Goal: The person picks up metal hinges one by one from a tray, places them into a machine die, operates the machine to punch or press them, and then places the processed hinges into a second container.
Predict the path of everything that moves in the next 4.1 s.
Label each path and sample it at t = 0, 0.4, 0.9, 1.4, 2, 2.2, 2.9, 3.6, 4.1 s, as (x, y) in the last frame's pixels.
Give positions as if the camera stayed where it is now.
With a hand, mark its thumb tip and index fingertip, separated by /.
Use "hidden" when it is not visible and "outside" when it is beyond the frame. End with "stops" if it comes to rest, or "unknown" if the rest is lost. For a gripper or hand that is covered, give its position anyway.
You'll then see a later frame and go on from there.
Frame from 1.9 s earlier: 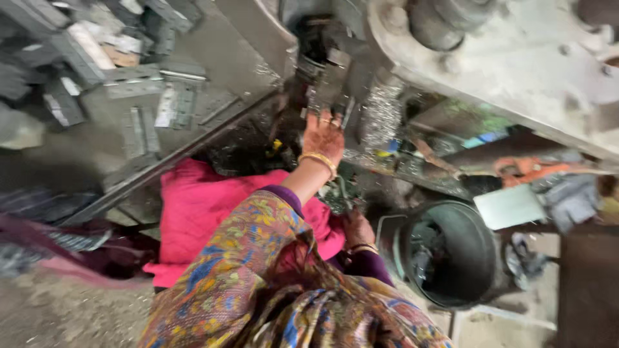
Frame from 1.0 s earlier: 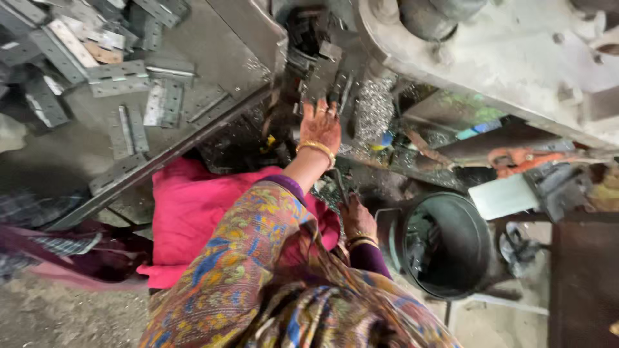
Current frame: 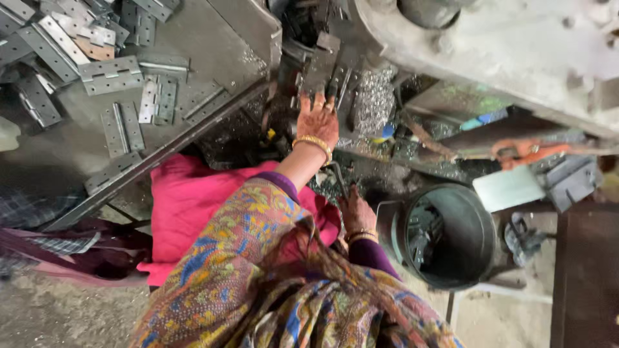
bent metal lever handle: (338, 174) (336, 178) (339, 175) (335, 180) (332, 177) (333, 180) (333, 167) (333, 159) (334, 154)
steel butt hinge: (339, 87) (338, 90) (339, 86) (339, 91) (337, 85) (339, 77) (335, 66) stops
left hand: (328, 122)/(330, 106) (327, 121)/(328, 107) (329, 117)/(328, 106) (327, 119)/(326, 105) (327, 112)/(327, 98) (333, 107)/(331, 97) (162, 133)/(130, 109) (164, 107)/(136, 89) (163, 97)/(157, 89)
right hand: (335, 198)/(349, 189) (338, 193)/(349, 186) (333, 194)/(344, 194) (329, 201)/(338, 199) (333, 201)/(344, 198) (341, 205)/(342, 199) (338, 203)/(350, 199) (344, 196)/(358, 191) (339, 190)/(355, 190)

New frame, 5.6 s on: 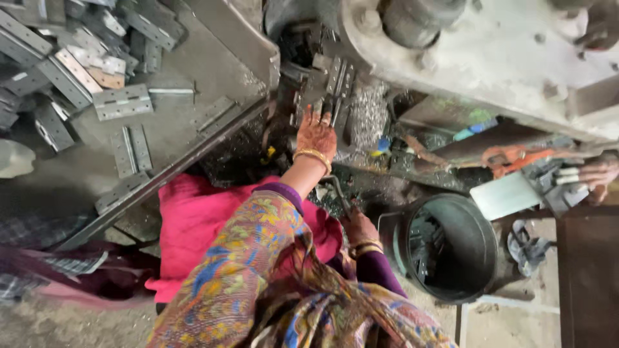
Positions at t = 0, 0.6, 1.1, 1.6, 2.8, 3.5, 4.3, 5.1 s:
steel butt hinge: (330, 108) (339, 92) (348, 85) (340, 141) (326, 112) (339, 91) stops
steel butt hinge: (123, 102) (123, 102) (123, 102) (123, 102) (123, 102) (123, 102) (123, 102) (134, 109)
steel butt hinge: (171, 91) (171, 91) (171, 91) (171, 91) (171, 91) (171, 91) (171, 91) (174, 118)
left hand: (332, 125)/(327, 119) (334, 117)/(330, 107) (339, 109)/(337, 101) (345, 152)/(351, 141) (329, 131)/(327, 116) (330, 121)/(327, 113) (285, 98)/(286, 94) (174, 115)/(146, 97)
right hand: (343, 212)/(352, 211) (345, 214)/(355, 208) (339, 213)/(349, 209) (346, 204)/(363, 196) (339, 214)/(347, 208) (345, 214)/(356, 209) (350, 216)/(361, 212) (352, 212)/(363, 206)

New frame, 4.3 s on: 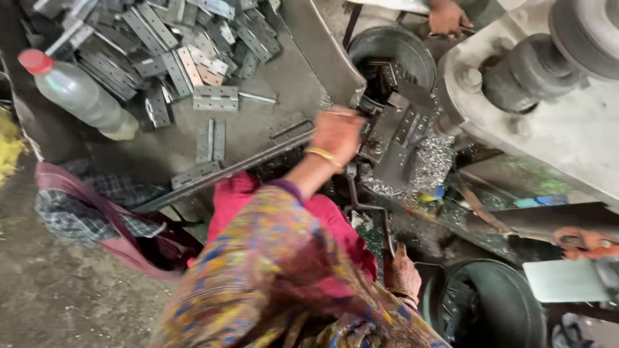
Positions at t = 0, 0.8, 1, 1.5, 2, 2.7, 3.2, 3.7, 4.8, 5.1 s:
bent metal lever handle: (381, 211) (385, 211) (385, 220) (389, 213) (375, 208) (386, 220) (383, 216) (377, 221) (397, 221) (391, 221)
steel butt hinge: (216, 99) (222, 105) (203, 125) (235, 103) (398, 153) (405, 163) (415, 142) (418, 139) (423, 152) (405, 163)
steel butt hinge: (257, 98) (258, 121) (260, 127) stops
left hand: (355, 125)/(356, 121) (250, 115)/(233, 94) (241, 123)/(216, 95) (246, 100)/(245, 103) (379, 146)/(377, 123) (386, 183)/(381, 175) (394, 168)/(392, 158) (394, 158)/(398, 145) (420, 168)/(415, 169) (380, 184)/(376, 178)
right hand: (384, 254)/(395, 252) (387, 251)/(400, 248) (389, 254)/(399, 257) (390, 250)/(402, 252) (375, 241)/(388, 234) (388, 248)/(401, 244) (382, 253)/(392, 248) (374, 251)/(385, 248) (393, 244)/(407, 240) (396, 245)/(407, 239)

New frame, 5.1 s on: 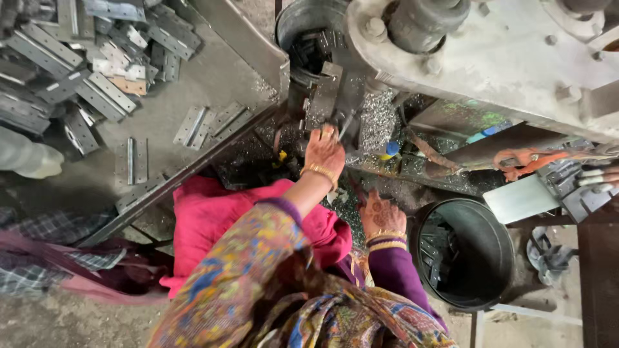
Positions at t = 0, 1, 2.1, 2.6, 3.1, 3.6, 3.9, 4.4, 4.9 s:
bent metal lever handle: (354, 185) (356, 192) (351, 188) (352, 187) (346, 185) (350, 186) (343, 178) (342, 179) (349, 180)
steel butt hinge: (344, 126) (346, 120) (352, 110) (357, 101) (351, 88) stops
steel butt hinge: (194, 127) (194, 127) (194, 127) (194, 127) (194, 127) (192, 114) (179, 117) (159, 109) (275, 118)
left hand: (335, 153)/(332, 148) (337, 139)/(335, 138) (339, 132)/(338, 125) (338, 129)/(338, 123) (235, 123)/(233, 120) (199, 123)/(186, 111) (193, 128)/(170, 114) (186, 121)/(179, 107) (262, 109)/(263, 94)
right hand: (363, 206)/(373, 198) (364, 219)/(371, 216) (355, 218)/(363, 214) (359, 220)/(368, 213) (354, 223)/(364, 217) (356, 220)/(367, 212) (355, 220)/(365, 211) (352, 221)/(361, 212) (355, 220)/(367, 204)

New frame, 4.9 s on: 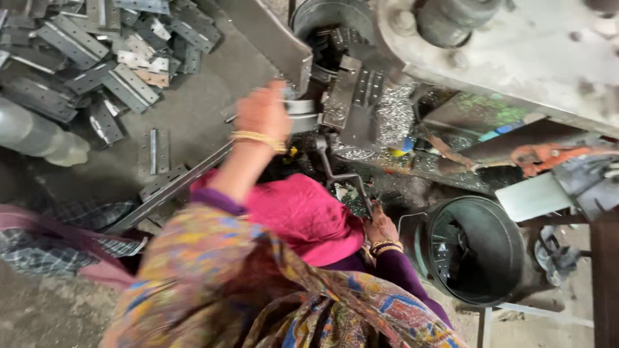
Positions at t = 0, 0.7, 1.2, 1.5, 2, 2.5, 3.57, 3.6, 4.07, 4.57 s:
steel butt hinge: (296, 116) (362, 121) (359, 116) (367, 110) (361, 91) (368, 90) (365, 115) (364, 114) (368, 108) (373, 101)
left hand: (277, 108)/(278, 94) (354, 140)/(348, 138) (353, 144)/(349, 140) (354, 136)/(353, 131) (352, 124)/(348, 115) (357, 118)/(355, 106) (353, 143)/(349, 142) (355, 141)/(350, 139) (356, 135)/(352, 132) (355, 129)/(353, 121)
right hand: (364, 218)/(375, 202) (376, 210)/(386, 205) (367, 220)/(374, 214) (376, 224)/(384, 218) (365, 220)/(371, 213) (368, 221)/(373, 214) (370, 213)/(378, 209) (366, 217)/(373, 213) stops

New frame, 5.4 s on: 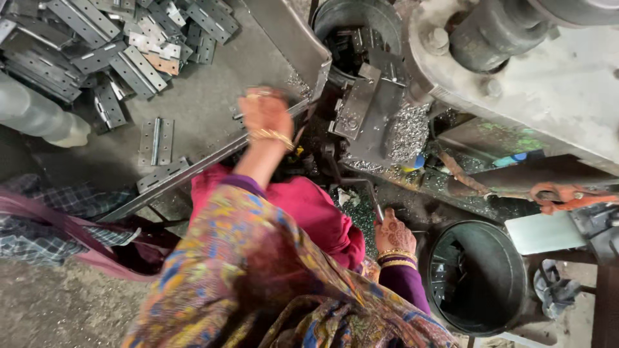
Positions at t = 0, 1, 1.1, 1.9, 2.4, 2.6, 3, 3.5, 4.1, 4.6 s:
bent metal lever handle: (368, 185) (373, 191) (375, 204) (367, 200) (363, 194) (358, 197) (357, 196) (369, 203) (390, 186) (360, 190)
steel butt hinge: (257, 108) (379, 132) (378, 142) (387, 121) (385, 109) (391, 96) (388, 155) (409, 149) (393, 108) (406, 125)
left hand: (275, 103)/(267, 97) (371, 136)/(368, 134) (378, 149)/(375, 140) (374, 136)/(374, 124) (369, 131)/(369, 118) (376, 124)/(376, 110) (341, 164)/(344, 159) (358, 156)/(353, 143) (358, 142)/(354, 135) (364, 147)/(362, 137)
right hand: (380, 222)/(390, 215) (378, 223)/(390, 211) (380, 224)/(393, 210) (368, 229)/(377, 224) (369, 228)/(379, 222) (366, 226)/(376, 217) (367, 219)/(368, 211) (372, 225)/(378, 219) (382, 213)/(390, 198) (369, 224)/(375, 215)

